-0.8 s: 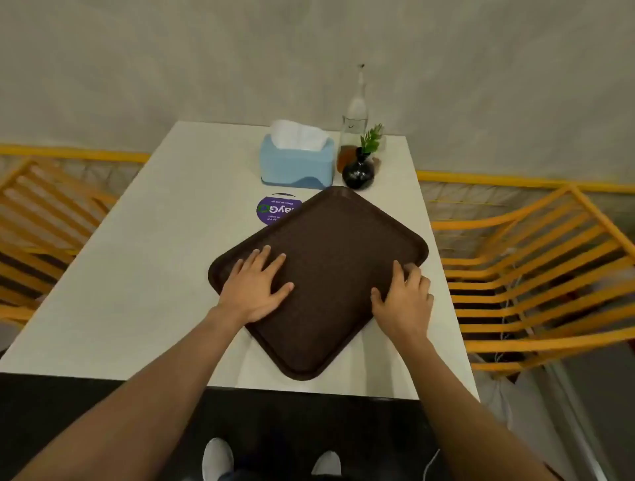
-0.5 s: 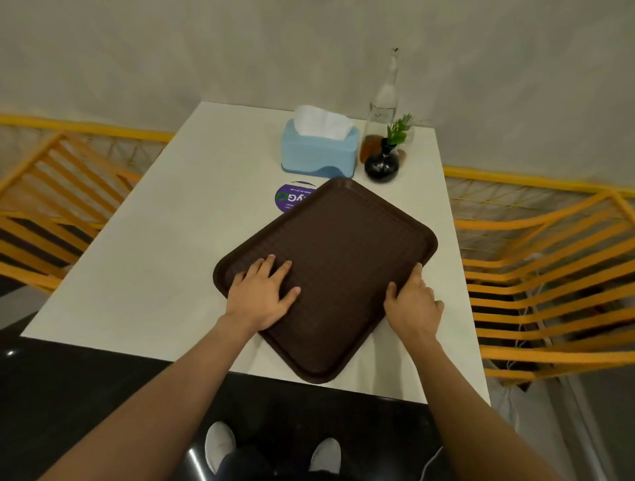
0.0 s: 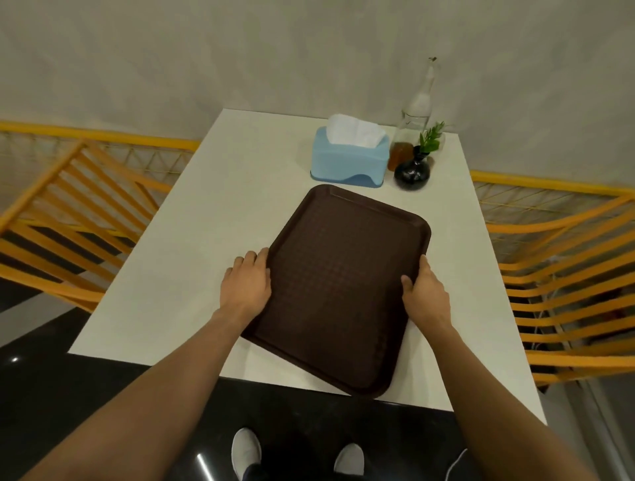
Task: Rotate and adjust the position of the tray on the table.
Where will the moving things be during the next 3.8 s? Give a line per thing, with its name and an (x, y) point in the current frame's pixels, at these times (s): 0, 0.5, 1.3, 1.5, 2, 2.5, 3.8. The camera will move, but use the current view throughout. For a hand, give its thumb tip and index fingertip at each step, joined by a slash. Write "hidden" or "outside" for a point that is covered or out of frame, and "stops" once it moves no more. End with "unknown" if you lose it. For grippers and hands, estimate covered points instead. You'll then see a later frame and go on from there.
dark brown tray: (336, 283) (305, 285) (233, 245) (224, 243) (218, 248) (225, 252) (219, 252)
left hand: (265, 268)/(264, 249) (232, 267)/(233, 246) (152, 240)/(150, 225) (143, 238)/(141, 222) (142, 245)/(138, 223) (164, 256)/(151, 227) (160, 256)/(149, 228)
right hand: (405, 276)/(424, 257) (374, 287)/(380, 272) (289, 227)/(301, 210) (279, 225)/(290, 210) (270, 236)/(285, 223) (259, 259)/(292, 239) (255, 260)/(285, 240)

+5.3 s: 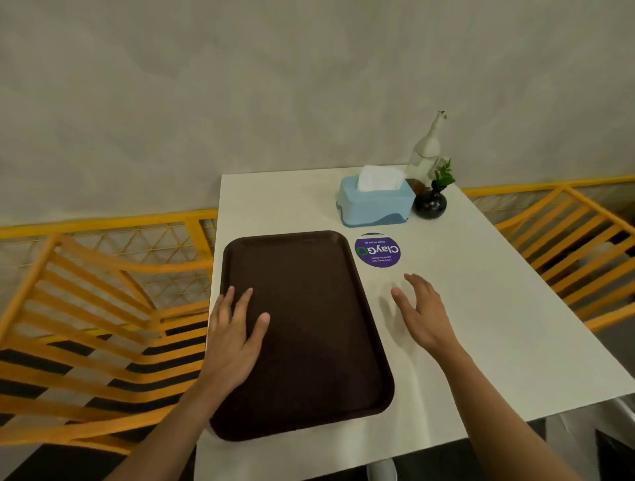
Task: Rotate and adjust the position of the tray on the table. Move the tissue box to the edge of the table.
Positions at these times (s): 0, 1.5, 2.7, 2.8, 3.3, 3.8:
light blue tissue box: (375, 200) (376, 200) (275, 183) (266, 182) (255, 185) (252, 175)
left hand: (264, 313)/(248, 286) (371, 217)/(345, 207) (260, 200)/(237, 187) (248, 199)/(228, 186) (240, 197)/(222, 186) (232, 196)/(217, 181)
right hand: (396, 288)/(407, 275) (395, 221)/(405, 200) (292, 197)/(310, 183) (282, 198)/(301, 179) (271, 202)/(288, 180) (268, 192)/(281, 177)

